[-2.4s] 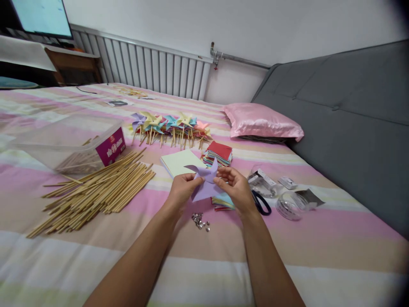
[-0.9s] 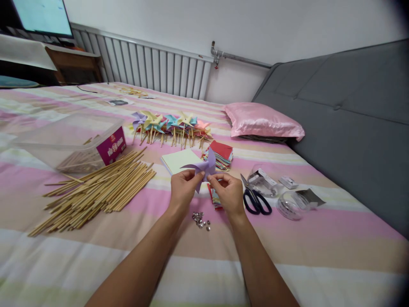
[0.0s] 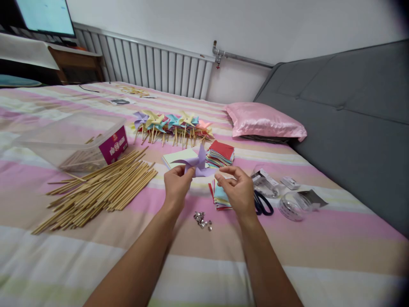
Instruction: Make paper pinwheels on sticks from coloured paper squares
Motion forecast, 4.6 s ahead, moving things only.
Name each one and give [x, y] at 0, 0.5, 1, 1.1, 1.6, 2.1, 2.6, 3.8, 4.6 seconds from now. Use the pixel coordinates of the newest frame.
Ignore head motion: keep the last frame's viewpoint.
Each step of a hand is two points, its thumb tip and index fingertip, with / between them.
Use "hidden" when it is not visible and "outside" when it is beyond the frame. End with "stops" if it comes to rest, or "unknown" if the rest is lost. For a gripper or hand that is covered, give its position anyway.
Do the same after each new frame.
purple paper pinwheel: [195, 165] [192, 166] [195, 166] [196, 166] [207, 170] [209, 169] stops
silver thumbtack: hidden hidden [203, 200] [203, 197] [208, 177] [211, 175] [212, 175] hidden hidden
left hand: [197, 168]/[196, 170] [194, 168]/[192, 171] [197, 168]/[195, 174] [198, 169]/[195, 175] [209, 173]/[207, 179] [213, 173]/[206, 183] [215, 174]/[204, 185] [215, 174]/[209, 182] [215, 173]/[211, 178]
right hand: [217, 175]/[219, 172] [211, 229]/[205, 225] [206, 201]/[201, 202] [206, 197]/[202, 197] [211, 179]/[209, 177] [213, 176]/[213, 176] [214, 175]/[214, 175] [216, 181]/[212, 182] [217, 176]/[214, 179]

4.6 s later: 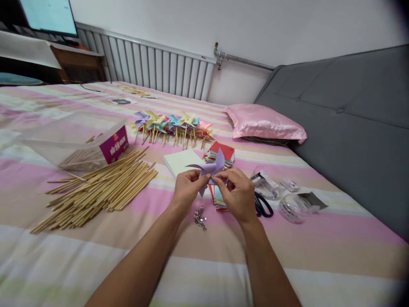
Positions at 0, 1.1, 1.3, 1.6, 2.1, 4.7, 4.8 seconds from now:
purple paper pinwheel: [212, 170] [216, 170] [217, 171] [217, 173] [219, 173] [222, 178] [222, 178]
right hand: [217, 177]/[214, 180] [216, 176]/[225, 165] [216, 177]/[215, 174] [216, 177]/[213, 176] [217, 177]/[214, 172] [219, 181]/[220, 178] [219, 181]/[219, 178]

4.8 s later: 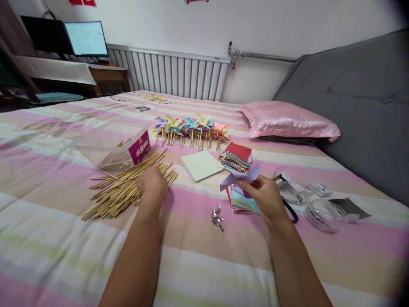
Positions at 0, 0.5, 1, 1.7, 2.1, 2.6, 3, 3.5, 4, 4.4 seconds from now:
purple paper pinwheel: [240, 177] [240, 177] [240, 191] [233, 190] stops
wooden stick: hidden [185, 163] [225, 180] stops
left hand: [164, 181]/[161, 179] [184, 170]/[183, 172] [223, 185]/[220, 189] [221, 186]/[220, 186] [220, 188]/[220, 186] [220, 189]/[221, 186] [218, 188]/[220, 186] stops
right hand: [236, 181]/[237, 178] [237, 181]/[238, 179] [239, 189]/[239, 187] [237, 189]/[239, 187] stops

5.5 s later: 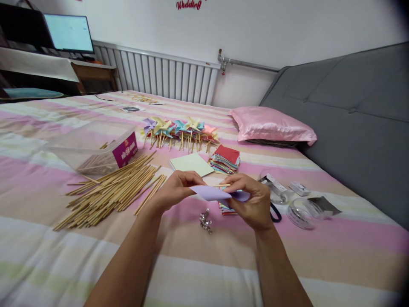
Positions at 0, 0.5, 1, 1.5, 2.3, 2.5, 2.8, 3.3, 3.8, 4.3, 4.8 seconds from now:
purple paper pinwheel: [219, 194] [218, 194] [218, 193] [217, 194] [222, 183] [229, 176] [226, 167] [224, 161] [222, 160] [214, 151] [174, 176]
silver thumbtack: hidden hidden hidden hidden hidden hidden [226, 167] [224, 161] [222, 160] [214, 151] [175, 176]
wooden stick: [214, 186] [213, 186] [213, 186] [213, 187] [206, 187] [208, 183] [206, 176] [206, 173] [204, 172] [200, 169] [173, 201]
left hand: [205, 193]/[207, 190] [204, 193]/[206, 190] [203, 192]/[205, 191] [204, 193]/[204, 191] [207, 190]/[207, 192] [206, 188]/[206, 192] [201, 181]/[203, 184] [202, 178]/[204, 181] [200, 177]/[202, 181] [198, 174]/[201, 177] [175, 211]/[177, 211]
right hand: [222, 195]/[225, 193] [221, 195]/[225, 194] [221, 195]/[225, 195] [221, 195]/[227, 196] [224, 188]/[229, 183] [231, 178]/[236, 172] [248, 168]/[244, 166] [224, 178]/[221, 177] [245, 169]/[245, 161] [241, 173]/[239, 170] [231, 212]/[229, 207]

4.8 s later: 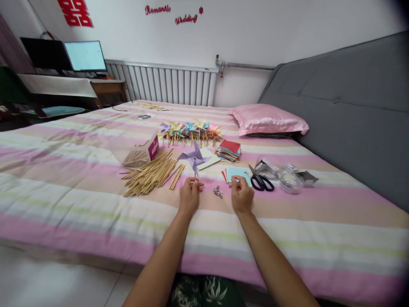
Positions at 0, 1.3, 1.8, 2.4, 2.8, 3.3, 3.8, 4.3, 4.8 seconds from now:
purple paper pinwheel: [194, 159] [196, 166] [196, 166] [195, 161] [198, 160] [202, 160] stops
silver thumbtack: [194, 159] [196, 166] [196, 166] [195, 161] [198, 160] [202, 160] stops
wooden stick: [195, 175] [195, 186] [194, 186] [195, 181] [200, 176] [203, 176] stops
left hand: [197, 180]/[198, 182] [197, 196]/[201, 198] [195, 195]/[199, 198] [196, 189]/[200, 193] [203, 181]/[206, 185] [203, 183]/[207, 186] stops
right hand: [234, 178]/[233, 178] [234, 206]/[233, 209] [233, 206]/[232, 209] [231, 207]/[228, 210] [233, 193]/[229, 198] [204, 180]/[203, 178] [205, 180]/[201, 180] stops

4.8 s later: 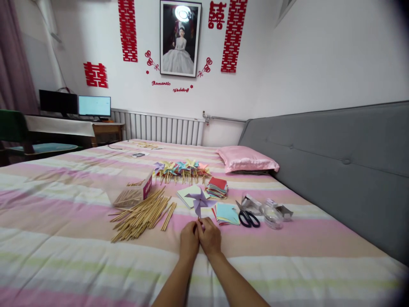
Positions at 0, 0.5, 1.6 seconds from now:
left hand: [198, 225]/[201, 227] [197, 226]/[201, 228] [205, 226]/[205, 214]

